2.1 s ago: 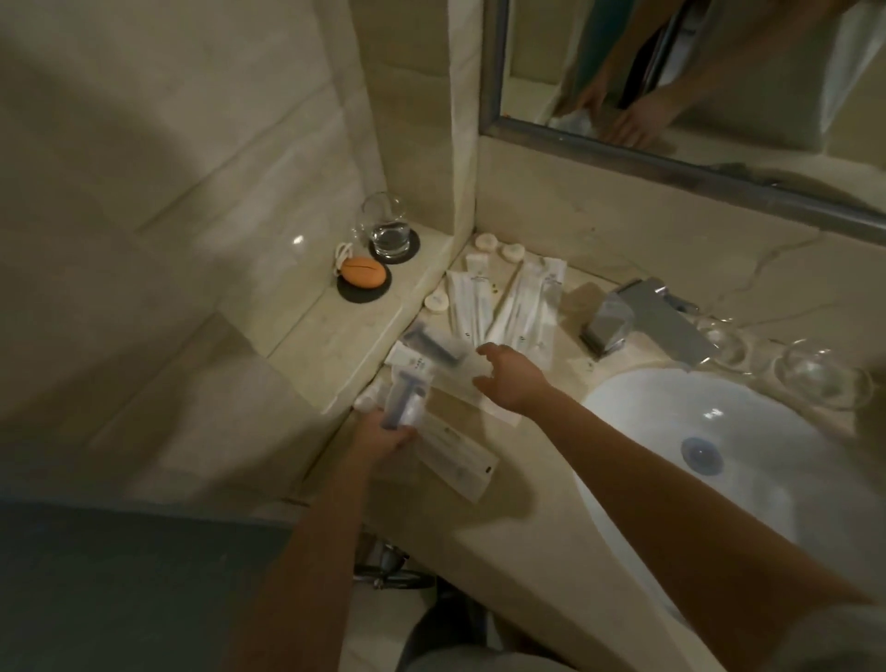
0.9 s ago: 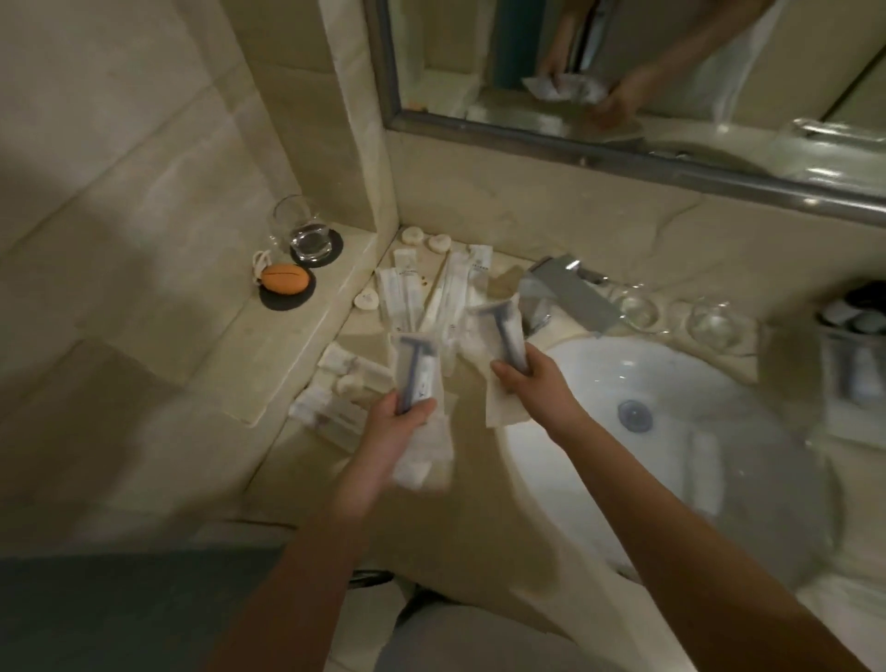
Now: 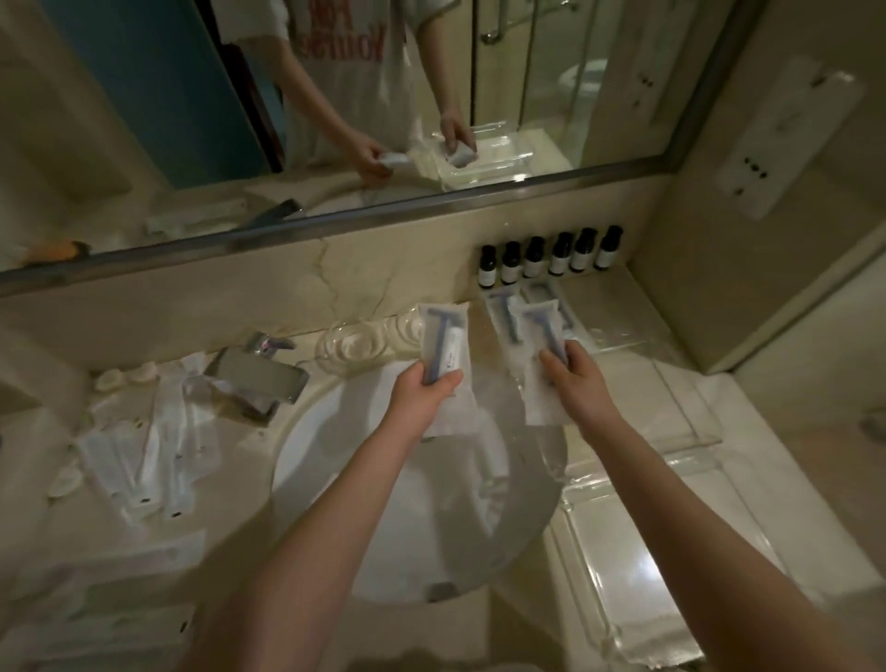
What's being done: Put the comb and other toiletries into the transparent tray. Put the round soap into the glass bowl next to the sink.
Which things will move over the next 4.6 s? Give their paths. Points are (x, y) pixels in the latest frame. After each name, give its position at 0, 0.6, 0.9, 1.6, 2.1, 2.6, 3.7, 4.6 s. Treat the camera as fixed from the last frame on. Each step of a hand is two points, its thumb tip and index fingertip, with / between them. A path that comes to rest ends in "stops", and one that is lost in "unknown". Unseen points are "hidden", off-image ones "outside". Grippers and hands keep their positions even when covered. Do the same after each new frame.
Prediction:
razor kit in frosted packet: (446, 363) (506, 315) (505, 317) (531, 308) (604, 302) (632, 301) stops
razor kit in frosted packet: (547, 353) (600, 305) (586, 302) stops
left hand: (459, 371)/(450, 370) (518, 324)/(507, 319) (516, 324)/(506, 321) (518, 269)/(519, 268) (558, 287)/(551, 284) (572, 350)/(561, 308) (523, 343)/(507, 305) (264, 501)/(250, 469)
right hand: (542, 354)/(543, 357) (595, 306)/(602, 306) (584, 301)/(595, 308) (550, 352)/(555, 364) (606, 310)/(604, 307) (635, 297)/(636, 302) (566, 329)/(576, 295) (312, 502)/(307, 454)

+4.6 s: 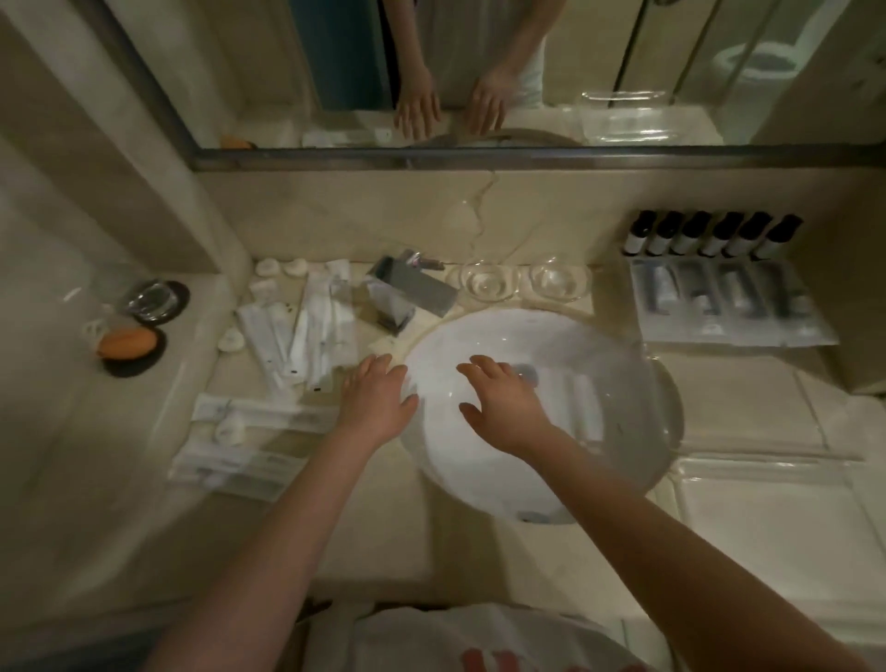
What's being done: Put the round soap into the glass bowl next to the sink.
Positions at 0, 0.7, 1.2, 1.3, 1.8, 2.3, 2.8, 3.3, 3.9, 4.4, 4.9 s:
small round white soap: (230, 431) (213, 421) (170, 373) (156, 359) (149, 339) (215, 331) (393, 303) (531, 257) (554, 267) stops
small round white soap: (231, 339) (231, 339) (231, 339) (231, 339) (232, 342) (299, 324) (468, 312) (583, 270) stops
left hand: (415, 391)/(402, 363) (240, 433)/(222, 409) (214, 380)/(187, 384) (202, 365)/(173, 372) (193, 343)/(160, 355) (253, 337)/(221, 336) (417, 305)/(406, 308) (532, 264)/(528, 261) (552, 269)/(546, 267) (553, 282)/(550, 266) (559, 285)/(551, 259)
right hand: (461, 401)/(460, 360) (307, 421)/(309, 388) (245, 353)/(248, 330) (229, 344)/(236, 316) (232, 345)/(236, 330) (284, 328)/(293, 324) (468, 316)/(463, 306) (579, 268)/(576, 266) (579, 273)/(582, 258) (580, 281)/(582, 261) (576, 283)/(582, 258)

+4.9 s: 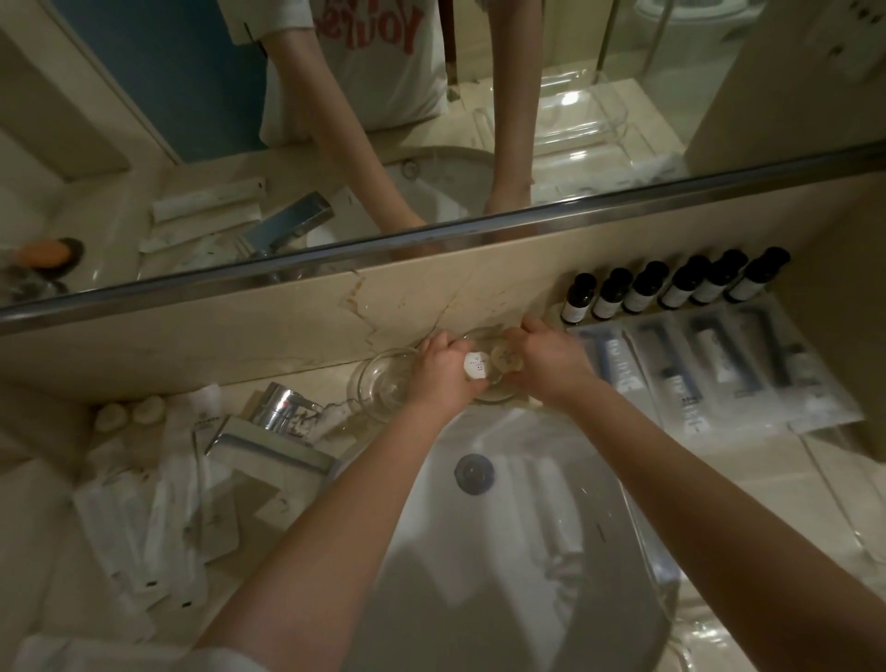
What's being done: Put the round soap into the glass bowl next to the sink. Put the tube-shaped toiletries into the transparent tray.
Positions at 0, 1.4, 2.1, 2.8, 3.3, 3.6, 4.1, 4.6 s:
long white toiletry packet: (217, 471) (217, 471) (206, 455) (23, 550) (23, 599) (41, 599) (176, 630) (425, 584)
long white toiletry packet: (186, 510) (186, 510) (186, 510) (186, 510) (175, 504) (143, 502) (264, 599) (555, 559)
left hand: (484, 379)/(470, 340) (135, 586)/(107, 538) (142, 558)/(113, 566) (4, 524)/(35, 521) (10, 566)/(22, 581) (23, 571)/(47, 573) (165, 598)/(187, 616) (448, 559)/(449, 579)
right hand: (505, 375)/(507, 334) (190, 580)/(191, 518) (208, 523)/(232, 474) (95, 584)/(93, 597) (176, 520)/(203, 510) (152, 522)/(168, 517) (258, 636)/(286, 609) (551, 613)/(562, 615)

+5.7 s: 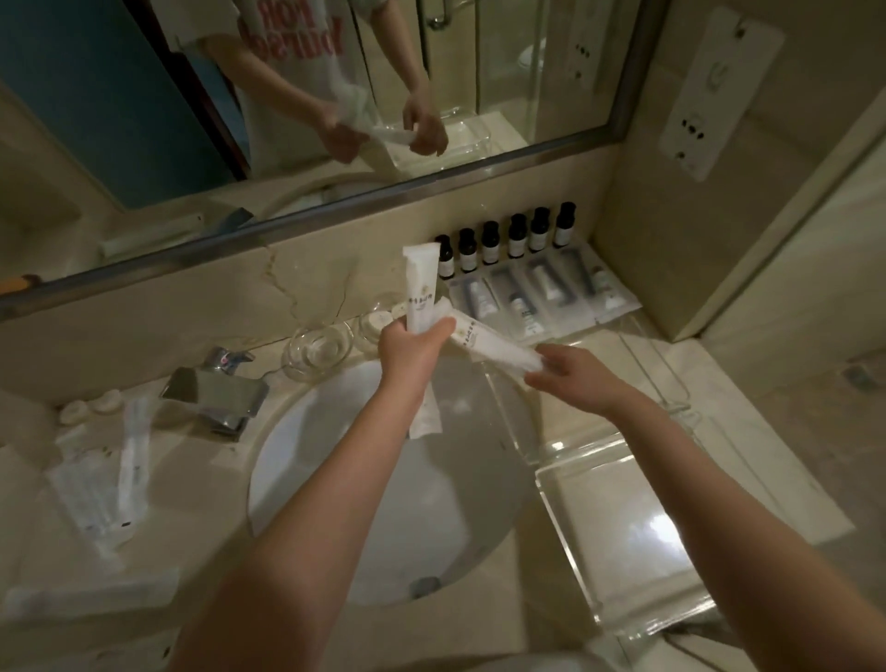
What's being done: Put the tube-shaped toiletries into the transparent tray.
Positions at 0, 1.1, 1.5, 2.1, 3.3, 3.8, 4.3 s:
long white toiletry packet: (422, 339) (440, 387) (428, 389) (461, 342) (565, 390) (565, 382) (579, 365)
long white toiletry packet: (491, 342) (562, 372) (552, 361) (561, 354) stops
left hand: (450, 318)/(440, 316) (465, 355)/(463, 361) (449, 357)/(451, 360) (461, 313)/(471, 305) (529, 391)/(518, 377) (524, 395)/(513, 391) (474, 384)/(462, 373)
right hand: (524, 377)/(525, 369) (547, 382)/(548, 369) (551, 371)/(547, 360) (503, 386)/(509, 396) (591, 389)/(580, 382) (594, 389)/(580, 380) (531, 390)/(528, 359)

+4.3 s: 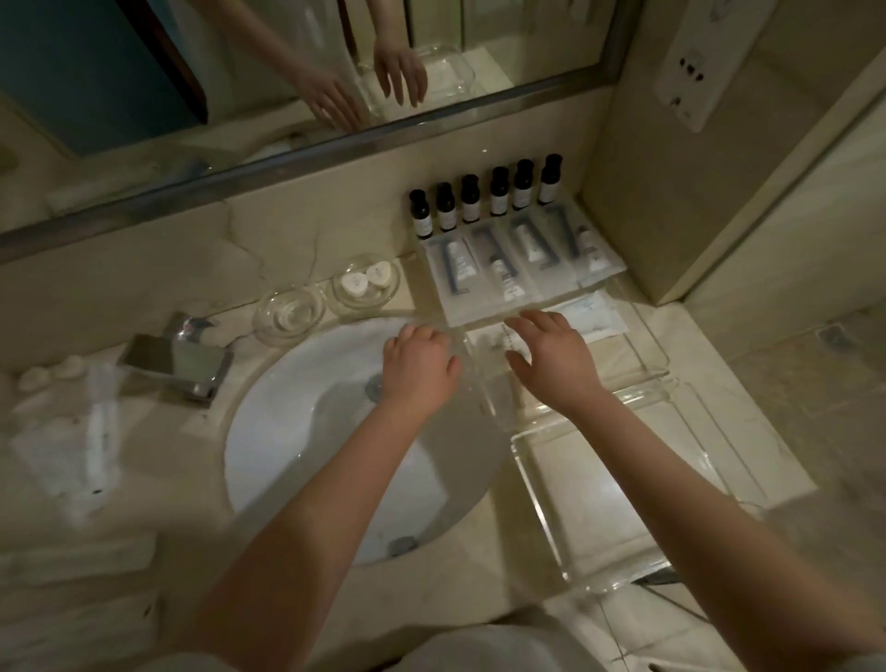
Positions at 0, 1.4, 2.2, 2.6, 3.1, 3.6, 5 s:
long white toiletry packet: (80, 619) outside (42, 495) (95, 477) (371, 366) (547, 358) (567, 354)
long white toiletry packet: (76, 561) hidden (79, 557) (87, 513) (267, 436) (389, 376) (396, 378)
left hand: (454, 350)/(442, 338) (58, 586)/(86, 564) (108, 552)/(109, 534) (77, 514)/(91, 486) (278, 423)/(279, 416) (417, 378)/(413, 366) (440, 377)/(435, 357)
right hand: (512, 355)/(510, 324) (89, 603)/(84, 565) (178, 477)/(177, 501) (203, 462)/(225, 484) (434, 389)/(450, 411) (612, 367)/(615, 384) (525, 359)/(527, 352)

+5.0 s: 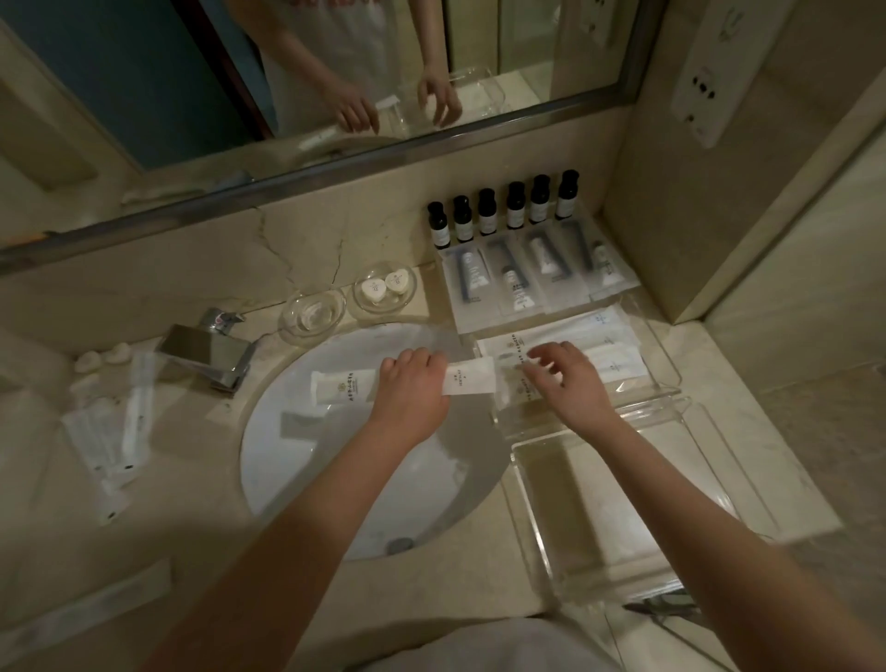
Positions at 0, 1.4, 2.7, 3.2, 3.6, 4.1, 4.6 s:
long white toiletry packet: (403, 382) (556, 402) (599, 385) stops
long white toiletry packet: (86, 611) (86, 611) (86, 611) (86, 611) (87, 608) (65, 516) (43, 451)
left hand: (440, 381)/(436, 362) (516, 412)/(512, 395) (436, 392)/(429, 354) (230, 508)/(217, 468) (117, 602)/(110, 573) (34, 542)/(49, 533) (10, 470)/(22, 476)
right hand: (525, 368)/(528, 362) (576, 396)/(578, 364) (496, 387)/(502, 345) (288, 486)/(286, 438) (193, 530)/(190, 487) (137, 498)/(155, 463) (94, 432)/(128, 408)

